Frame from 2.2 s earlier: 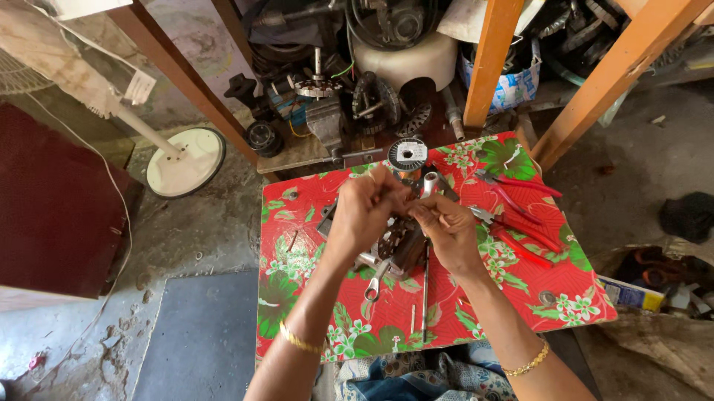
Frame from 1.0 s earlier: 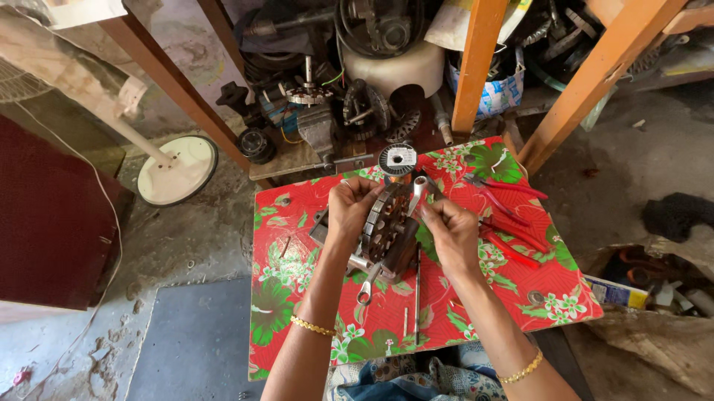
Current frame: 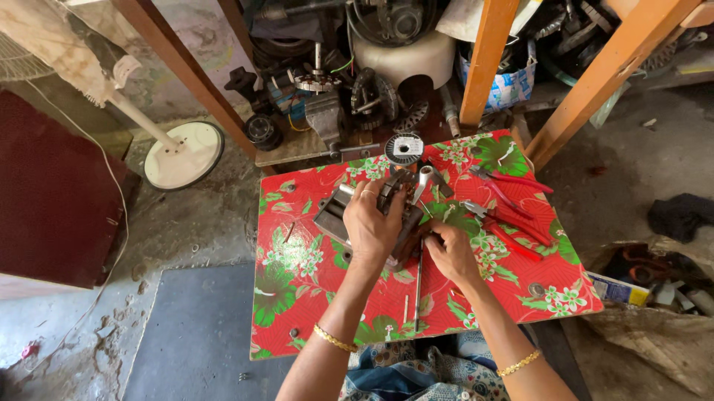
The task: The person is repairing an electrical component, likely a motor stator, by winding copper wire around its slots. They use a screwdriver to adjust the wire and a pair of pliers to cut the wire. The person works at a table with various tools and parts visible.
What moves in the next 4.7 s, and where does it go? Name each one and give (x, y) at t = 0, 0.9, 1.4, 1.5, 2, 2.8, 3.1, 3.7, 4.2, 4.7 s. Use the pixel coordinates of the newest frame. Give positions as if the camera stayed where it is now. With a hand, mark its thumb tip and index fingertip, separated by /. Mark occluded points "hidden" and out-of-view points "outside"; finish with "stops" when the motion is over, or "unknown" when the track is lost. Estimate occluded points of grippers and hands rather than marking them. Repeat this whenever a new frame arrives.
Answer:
thin copper winding wire: (417, 222) (419, 197) (406, 197) (405, 198) (416, 200) (389, 192) (387, 189) (395, 187) (407, 192) (402, 189)
left hand: (401, 192)/(387, 178) (399, 198)/(383, 196) (398, 199)/(384, 193) (398, 198)/(383, 192) (410, 220)/(411, 196) (384, 178)/(379, 181) (377, 167)/(374, 175) (378, 177)/(375, 179) (380, 180)/(382, 175) (379, 189)/(382, 176)
right hand: (429, 237)/(425, 233) (437, 202)/(434, 193) (409, 202)/(409, 198) (412, 205)/(412, 203) (418, 211)/(419, 213) (396, 207)/(398, 203) (397, 206)/(399, 202) (412, 196)/(407, 195) (433, 204)/(431, 214) (448, 199)/(445, 210)

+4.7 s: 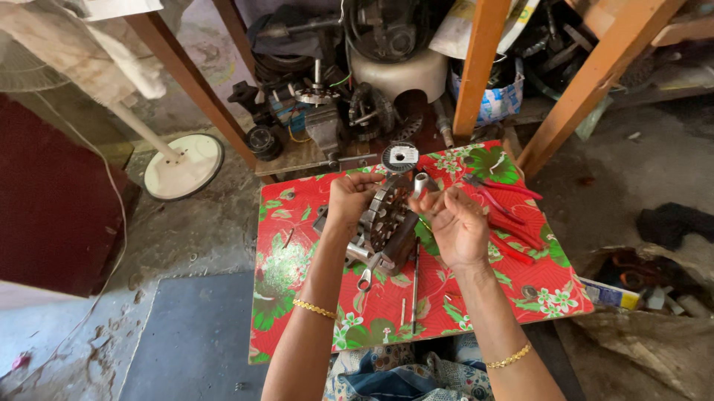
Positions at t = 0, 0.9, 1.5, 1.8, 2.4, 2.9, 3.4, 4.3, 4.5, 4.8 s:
thin copper winding wire: (400, 189) (419, 209) (392, 188) (388, 187) (391, 184) (397, 185) (394, 174) (408, 208) (413, 218) (412, 221)
left hand: (378, 190)/(381, 178) (411, 219)/(408, 211) (382, 171)/(379, 178) (375, 162)/(373, 170) (374, 157)/(372, 167) (374, 167)/(374, 177) (376, 168)/(377, 175) (380, 171)/(379, 176) (392, 192)/(377, 181) (399, 190)/(383, 181)
right hand: (444, 197)/(441, 207) (433, 203)/(427, 202) (406, 201)/(398, 199) (407, 203)/(398, 198) (411, 201)/(403, 201) (416, 199)/(412, 202) (414, 179)/(411, 179) (428, 231)/(430, 237) (425, 232)/(431, 239) (420, 234)/(424, 240)

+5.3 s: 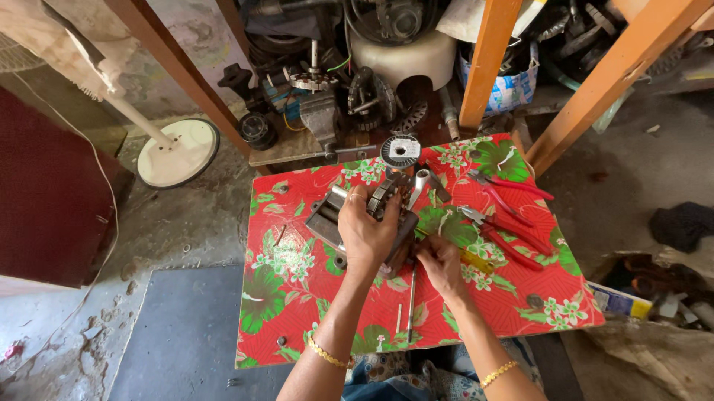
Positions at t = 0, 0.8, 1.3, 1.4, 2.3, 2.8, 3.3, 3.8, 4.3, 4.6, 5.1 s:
thin copper winding wire: (413, 238) (411, 239) (402, 200) (402, 200) (399, 207) (396, 211) (398, 210) (405, 214) (401, 210) (408, 208) (418, 245)
left hand: (395, 195)/(374, 202) (394, 200)/(374, 203) (394, 201)/(375, 203) (392, 202)/(374, 204) (390, 212)/(367, 199) (388, 233)/(368, 225) (377, 240)/(367, 239) (377, 243)/(366, 244) (378, 246)/(365, 240) (384, 251)/(361, 229) (412, 262)/(413, 245)
right hand: (421, 249)/(421, 255) (419, 245)/(419, 252) (407, 204)/(412, 194) (399, 210)/(407, 199) (394, 214)/(403, 204) (396, 218)/(402, 206) (393, 217)/(401, 208) (426, 205)/(405, 207) (402, 214)/(403, 216) (411, 213)/(411, 213) (428, 266)/(431, 266)

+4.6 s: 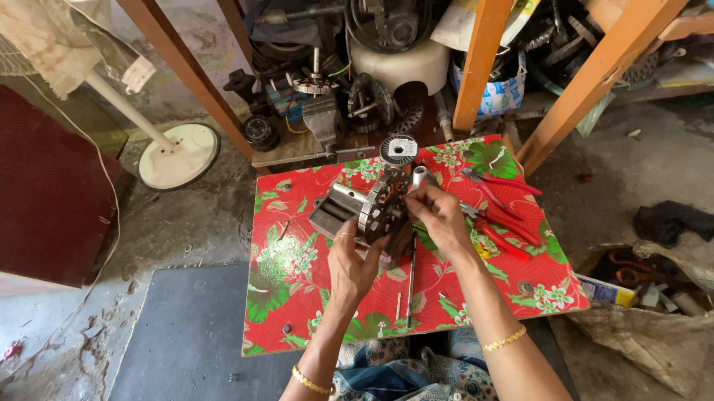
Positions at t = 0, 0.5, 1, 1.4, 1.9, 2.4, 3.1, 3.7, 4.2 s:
thin copper winding wire: (405, 198) (415, 230) (386, 212) (379, 181) (386, 193) (402, 186) (409, 193) (448, 214) (443, 209)
left hand: (383, 236)/(362, 216) (409, 244)/(410, 228) (382, 227)/(393, 225) (364, 143)/(375, 156) (370, 166)/(378, 175) (377, 184)/(381, 183) (360, 176)/(360, 154) (415, 228)/(426, 219) (447, 281)/(453, 269)
right hand: (408, 203)/(408, 203) (424, 249)/(427, 248) (400, 215)/(395, 208) (393, 205)/(390, 203) (402, 212)/(393, 207) (481, 183)/(463, 202) (484, 202)/(475, 221) (496, 198)/(484, 208) (448, 163)/(460, 151)

